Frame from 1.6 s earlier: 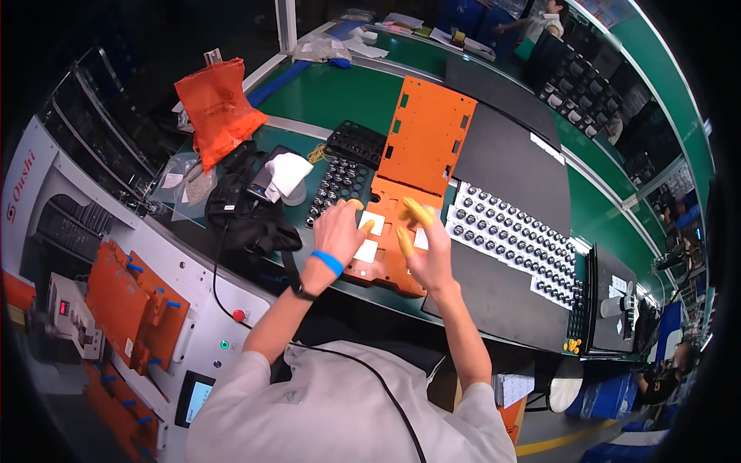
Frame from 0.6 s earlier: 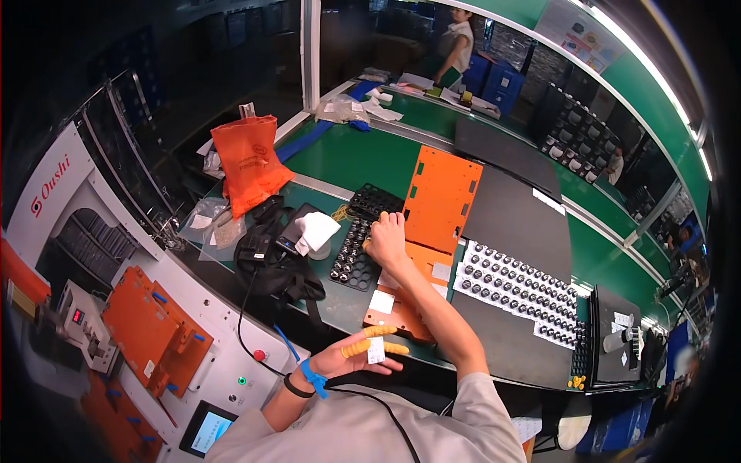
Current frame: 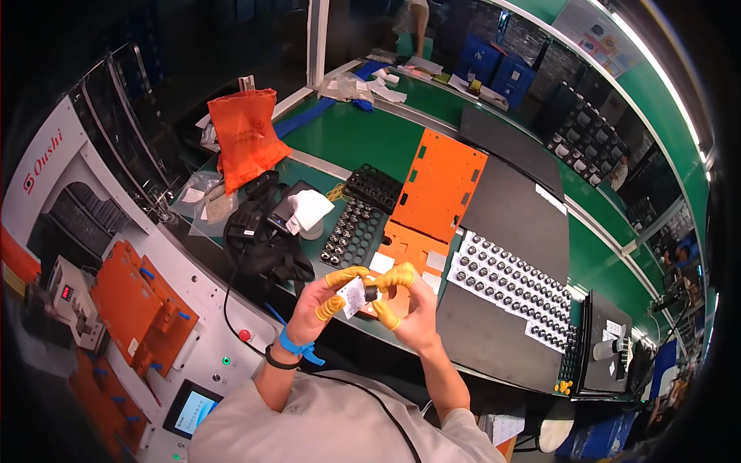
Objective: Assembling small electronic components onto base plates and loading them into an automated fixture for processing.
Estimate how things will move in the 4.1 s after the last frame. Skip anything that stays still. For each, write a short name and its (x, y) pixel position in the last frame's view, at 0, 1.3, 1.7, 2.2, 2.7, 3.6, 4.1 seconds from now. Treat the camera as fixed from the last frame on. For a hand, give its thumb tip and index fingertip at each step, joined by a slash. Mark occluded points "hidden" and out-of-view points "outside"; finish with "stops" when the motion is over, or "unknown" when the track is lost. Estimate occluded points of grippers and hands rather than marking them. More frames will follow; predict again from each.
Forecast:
orange hinged fixture: (421, 234) (421, 234) (421, 234) (421, 234) (421, 234) (421, 234) (415, 250)
white square base plate: (352, 296) (363, 305) (367, 303) (385, 296) (384, 249) (389, 242) (390, 241)
round black knob: (372, 294) (370, 304) (369, 297) (392, 297) hidden hidden hidden
left hand: (341, 302)/(361, 270) (359, 302)/(366, 283) (350, 285)/(372, 288) (386, 303)/(387, 283) (380, 246)/(368, 242) (383, 240)/(370, 241) (375, 234)/(364, 231)
right hand: (372, 301)/(377, 282) (368, 314)/(373, 295) (373, 315)/(379, 293) (396, 308)/(399, 288) (409, 297)/(419, 266) (423, 267)/(430, 244) (462, 195)/(465, 193)

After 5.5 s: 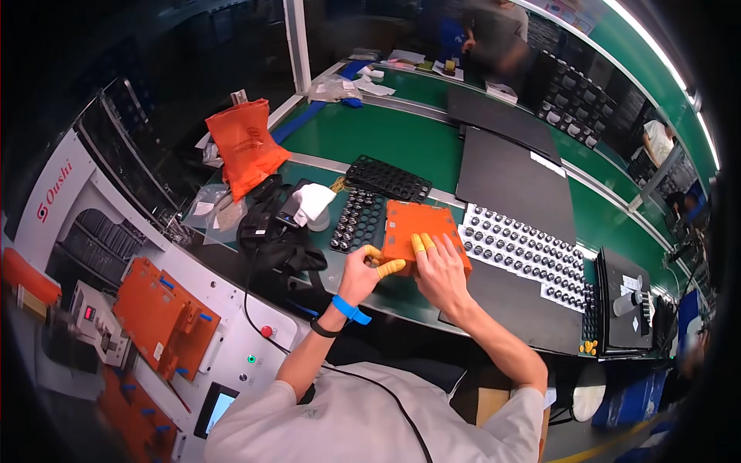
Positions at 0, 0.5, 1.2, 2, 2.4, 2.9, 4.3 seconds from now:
orange hinged fixture: (421, 234) (442, 183) (468, 267) (438, 303) (433, 304) (422, 314) (427, 313)
left hand: (399, 263)/(385, 257) (382, 256)/(376, 240) (438, 273)/(440, 264) (412, 279)/(418, 279) (403, 276)/(411, 273) (386, 289)/(392, 280) (391, 286)/(399, 287)
right hand: (421, 267)/(419, 246) (468, 183)/(477, 170) (506, 334)/(509, 314) (443, 399)/(450, 358) (428, 403)/(444, 356) (439, 370)/(435, 377) (442, 389)/(439, 363)

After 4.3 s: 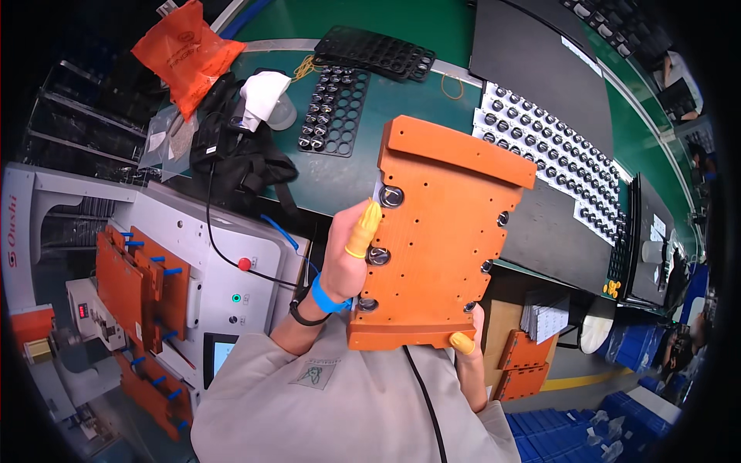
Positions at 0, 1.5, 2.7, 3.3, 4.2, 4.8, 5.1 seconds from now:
orange hinged fixture: (434, 237) (426, 239) (373, 220) (168, 262) (116, 315) (140, 399) (137, 401)
left hand: (377, 211)/(391, 207) (383, 218)/(386, 206) (293, 250)/(308, 240) (185, 346)/(178, 326) (152, 380)/(125, 351) (172, 440)/(156, 428) (156, 439)/(143, 427)
right hand: (449, 337)/(449, 296) (440, 336)/(452, 291) (480, 314)/(444, 245) (226, 250)/(223, 244) (152, 390)/(123, 370) (188, 381)/(153, 387) (197, 347)/(167, 353)

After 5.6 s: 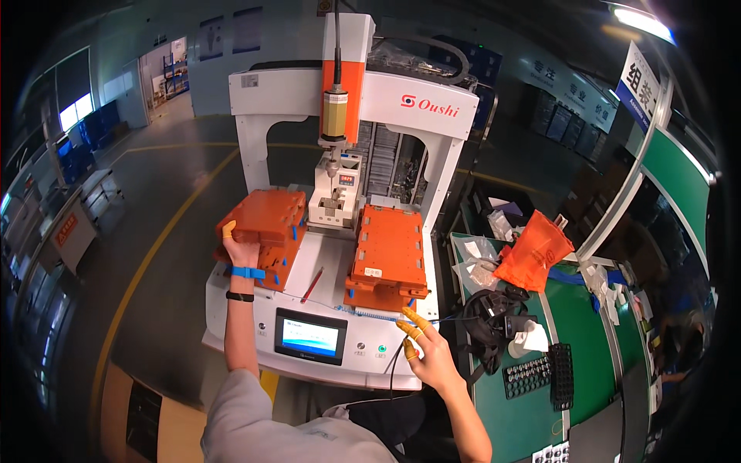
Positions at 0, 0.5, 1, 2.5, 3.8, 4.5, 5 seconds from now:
orange hinged fixture with white label: (389, 248) (389, 248) (389, 248) (388, 251) (399, 280) (529, 429) (525, 426)
left hand: (230, 220)/(240, 207) (222, 220)/(234, 208) (219, 226)/(236, 225) (272, 324)/(249, 318) (349, 291)/(366, 286) (480, 434)/(492, 416) (489, 419)/(498, 416)
right hand: (409, 344)/(400, 324) (414, 349)/(406, 329) (398, 358)/(389, 340) (395, 282)/(398, 264) (377, 323)/(383, 317) (482, 460)/(508, 448) (483, 454)/(510, 435)

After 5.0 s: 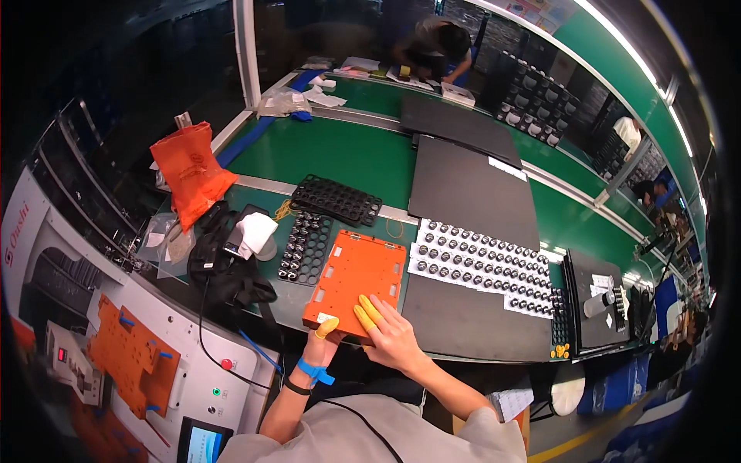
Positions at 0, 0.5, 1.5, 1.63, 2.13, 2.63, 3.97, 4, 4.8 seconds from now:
orange hinged fixture with white label: (359, 281) (359, 280) (364, 249) (372, 243) stops
white plate with black knob: hidden hidden (392, 264) (392, 264) (392, 264) (391, 262) (446, 313) stops
white plate with black knob: hidden hidden (389, 287) (389, 287) (389, 287) (389, 287) (465, 318) (467, 319) (499, 303)
left hand: (328, 317)/(333, 301) (331, 326)/(318, 307) (337, 327)/(314, 309) (338, 323)/(317, 307) (318, 304)/(310, 296) (362, 297)/(350, 264) (356, 298)/(346, 266) stops
right hand: (370, 338)/(358, 308) (364, 340)/(357, 308) (393, 163)/(400, 154) (415, 153)/(415, 146) (402, 252)/(416, 239) (393, 265)/(403, 269) (461, 321)/(473, 314) (463, 321)/(474, 313) (501, 307)/(507, 300)

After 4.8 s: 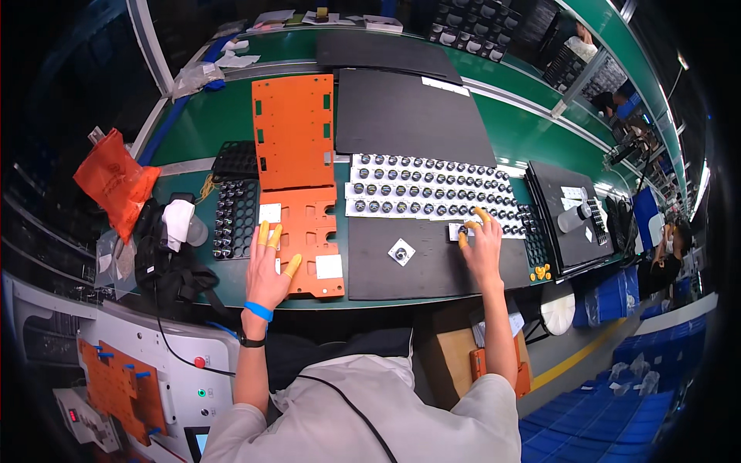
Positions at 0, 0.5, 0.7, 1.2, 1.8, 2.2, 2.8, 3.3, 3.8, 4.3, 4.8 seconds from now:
white plate with black knob: (401, 252) (401, 252) (401, 252) (394, 255) (429, 240) (455, 232) stops
white plate with black knob: (329, 266) (329, 266) (329, 266) (329, 266) (329, 266) (329, 266) (329, 266) (345, 261) (434, 258) (421, 265) (425, 258)
white plate with black knob: (271, 269) (271, 269) (271, 269) (271, 269) (271, 269) (271, 269) (271, 269) (271, 269) (271, 269) (271, 269) (260, 283)
right hand: (464, 235)/(469, 226) (468, 230)/(473, 218) (424, 242)/(434, 236) (393, 259)/(402, 249) (434, 242)/(440, 231) (456, 233)/(465, 228) (399, 242)/(406, 236) (351, 260)/(359, 261) (439, 267)/(444, 271) (415, 270)/(425, 262) (424, 260)/(429, 248)

